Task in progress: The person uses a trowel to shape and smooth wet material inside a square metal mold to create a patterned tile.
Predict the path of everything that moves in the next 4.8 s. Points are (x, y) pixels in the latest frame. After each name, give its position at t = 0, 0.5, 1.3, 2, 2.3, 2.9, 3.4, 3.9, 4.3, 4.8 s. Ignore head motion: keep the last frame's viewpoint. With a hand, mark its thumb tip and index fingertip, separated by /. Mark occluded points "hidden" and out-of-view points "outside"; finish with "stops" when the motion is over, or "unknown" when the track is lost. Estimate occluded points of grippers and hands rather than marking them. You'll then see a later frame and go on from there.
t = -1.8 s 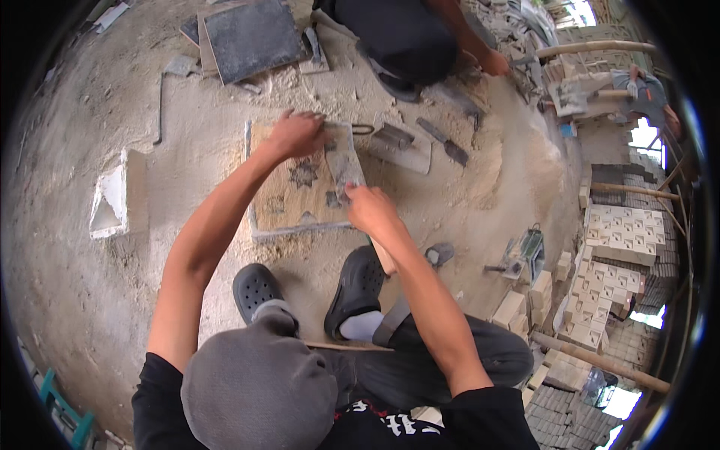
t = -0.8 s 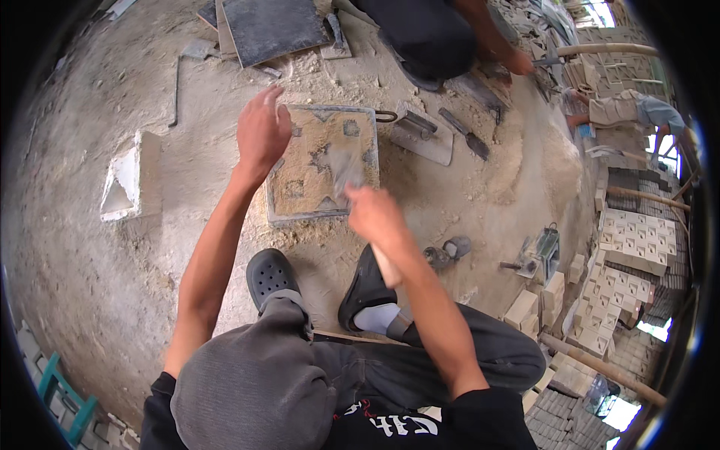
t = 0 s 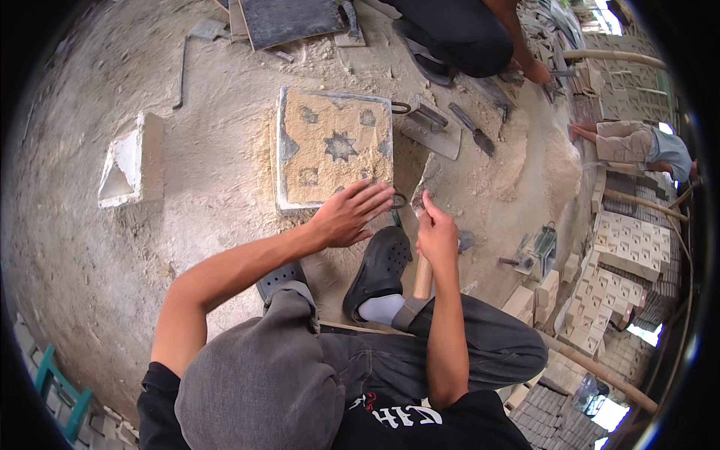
flat metal trowel with wooden handle: (425, 223) (424, 227) (353, 151) (410, 206) (407, 190) (368, 194) (365, 231) (405, 178) (389, 251) (374, 207)
left hand: (379, 230)/(392, 192) (396, 208)/(407, 171) (290, 131)/(278, 100) (371, 133)/(349, 97) (372, 180)/(364, 140) (291, 174)/(275, 149) (315, 119)/(297, 87) (377, 248)/(378, 230) (342, 137)/(339, 109) (362, 239)/(361, 230)
right hand: (425, 214)/(425, 195) (421, 221)/(420, 203) (347, 139)/(347, 134) (407, 201)/(402, 184) (401, 179)/(395, 162) (368, 191)/(362, 169) (367, 236)/(360, 211) (401, 173)/(395, 165) (393, 245)/(387, 225) (374, 211)/(371, 194)

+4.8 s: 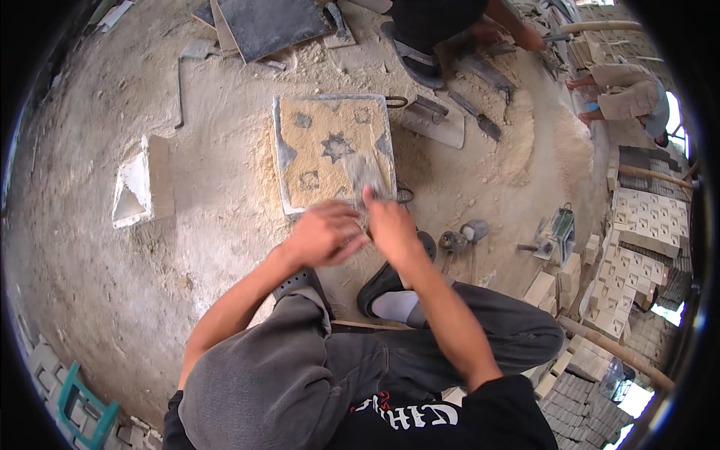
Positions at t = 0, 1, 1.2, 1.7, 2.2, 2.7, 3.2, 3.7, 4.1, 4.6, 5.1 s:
flat metal trowel with wooden handle: (375, 202) (352, 192) (368, 228) (425, 227) (419, 220) (383, 161) (393, 237) (376, 163) (383, 192) (390, 229) (373, 248)
left hand: (363, 236)/(361, 227) (257, 146)/(254, 133) (297, 123)/(275, 97) (389, 188)/(403, 157) (384, 154)/(397, 129) (324, 114)/(314, 87) (372, 244)/(384, 210) (361, 139)/(364, 111) (365, 178)/(373, 140) (376, 224)/(386, 186) (365, 253)/(369, 215)
right hand: (374, 207)/(370, 190) (347, 194)/(344, 171) (369, 241)/(359, 213) (422, 220)/(418, 201) (416, 213)/(414, 193) (378, 151)/(374, 148) (387, 240)/(385, 224) (358, 155)/(361, 160) (370, 184)/(371, 168) (383, 226)/(381, 213) (368, 252)/(371, 229)

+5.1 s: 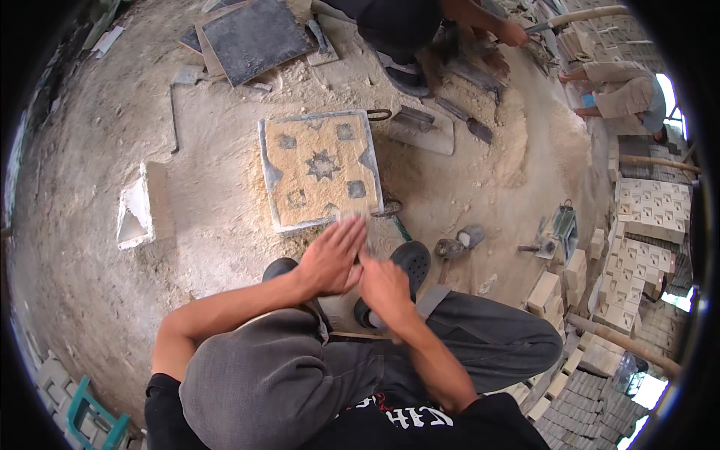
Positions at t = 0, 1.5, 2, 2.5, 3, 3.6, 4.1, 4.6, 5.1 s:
flat metal trowel with wooden handle: (367, 261) (338, 202) (309, 167) (311, 188) (365, 232) (352, 236) (361, 256) (377, 287) (473, 276)
left hand: (359, 266)/(362, 229) (321, 197)/(320, 162) (294, 165)/(290, 132) (300, 206)/(292, 170) (311, 232)/(308, 199) (279, 183)/(266, 154) (268, 188)/(248, 163) (285, 186)/(261, 159) (395, 209)/(404, 172)
right hand: (362, 265)/(364, 243) (319, 203)/(324, 194) (300, 170)/(303, 168) (313, 209)/(311, 190) (370, 248)/(358, 220) (357, 247)/(349, 225) (364, 264)/(358, 242) (377, 291)/(372, 267) (469, 275)/(469, 251)

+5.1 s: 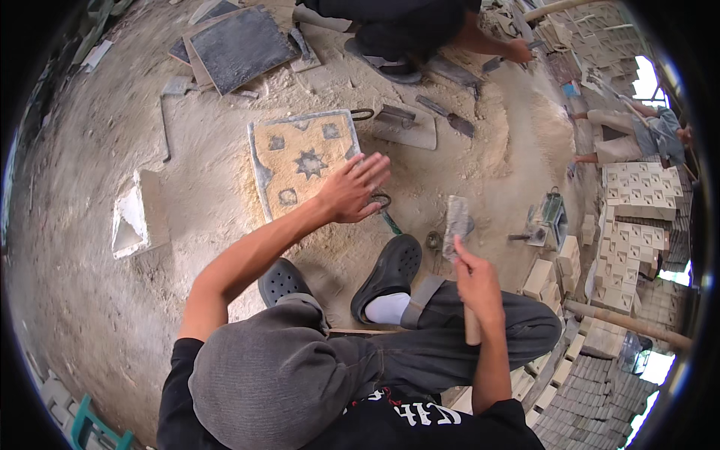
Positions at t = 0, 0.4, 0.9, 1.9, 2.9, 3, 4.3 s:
flat metal trowel with wooden handle: (462, 261) (525, 250) (411, 263) (368, 241) (381, 197) (380, 194) (348, 197)
left hand: (381, 204)/(387, 168) (300, 130)/(289, 99) (292, 254)/(277, 245) (331, 262)/(308, 237) (310, 234)/(306, 231) (306, 216)/(302, 214) (335, 161)/(335, 132)
right hand: (458, 260)/(456, 237) (526, 252)/(521, 229) (416, 269)/(407, 261) (359, 241)/(361, 241) (390, 205)/(371, 198) (385, 193)/(367, 185) (343, 190)/(342, 187)

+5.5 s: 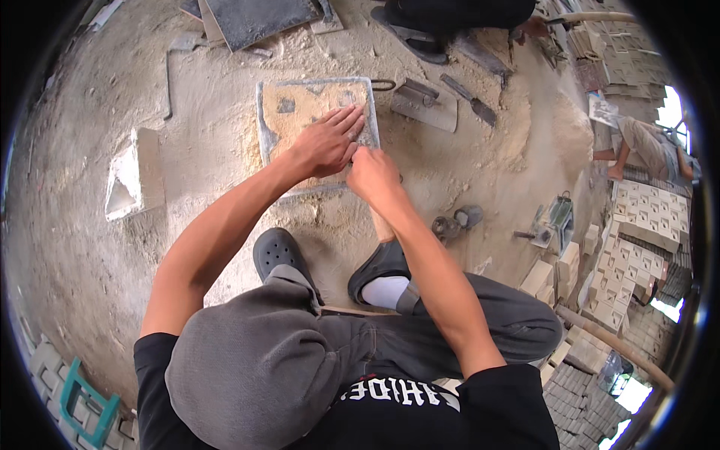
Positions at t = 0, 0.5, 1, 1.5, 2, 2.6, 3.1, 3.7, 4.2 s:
flat metal trowel with wooden handle: (370, 169) (373, 215) (378, 140) (378, 225) (356, 138) (358, 258) (366, 269) (352, 148) (348, 141)
left hand: (355, 142)/(360, 114) (361, 191)/(364, 160) (367, 111)/(370, 84) (371, 202)/(373, 168) (348, 105)/(350, 76) (352, 234)/(357, 200) (371, 166)/(374, 125) (333, 209)/(333, 200) (259, 164)/(258, 167)
right hand: (358, 168)/(358, 165) (365, 215)/(363, 213) (371, 134)/(365, 131) (371, 224)/(367, 222) (347, 133)/(346, 133) (352, 260)/(355, 251) (362, 270)/(359, 254) (349, 146)/(350, 146) (343, 142)/(343, 134)

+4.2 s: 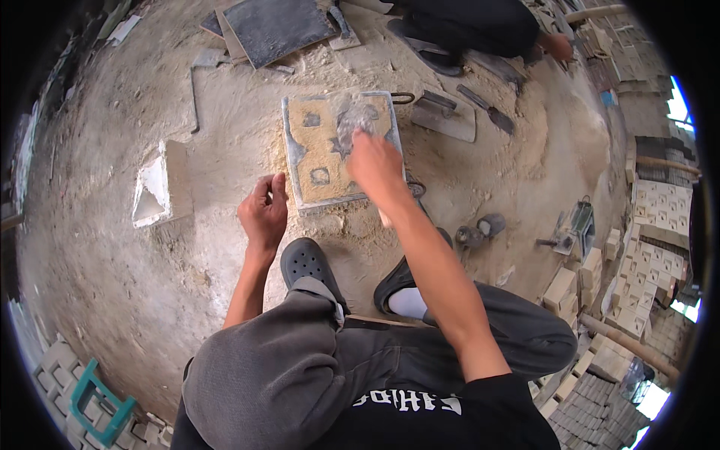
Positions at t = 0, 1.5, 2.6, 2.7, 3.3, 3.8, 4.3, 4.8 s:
flat metal trowel with wooden handle: (367, 155) (393, 238) (380, 236) (380, 235) (397, 241) (421, 223) (391, 221) (423, 180)
left hand: (283, 178)/(281, 182) (334, 245)/(318, 221) (355, 261)/(347, 233) (355, 263)/(349, 235) (365, 271)/(364, 242) (361, 250)/(334, 222) (374, 254)/(361, 224) (351, 159)/(337, 118)
right hand: (362, 156)/(362, 149) (389, 240)/(391, 240) (375, 238)/(369, 232) (374, 237)/(371, 234) (390, 241)/(396, 244) (411, 223)/(407, 220) (387, 227)/(375, 225) (433, 188)/(418, 171)

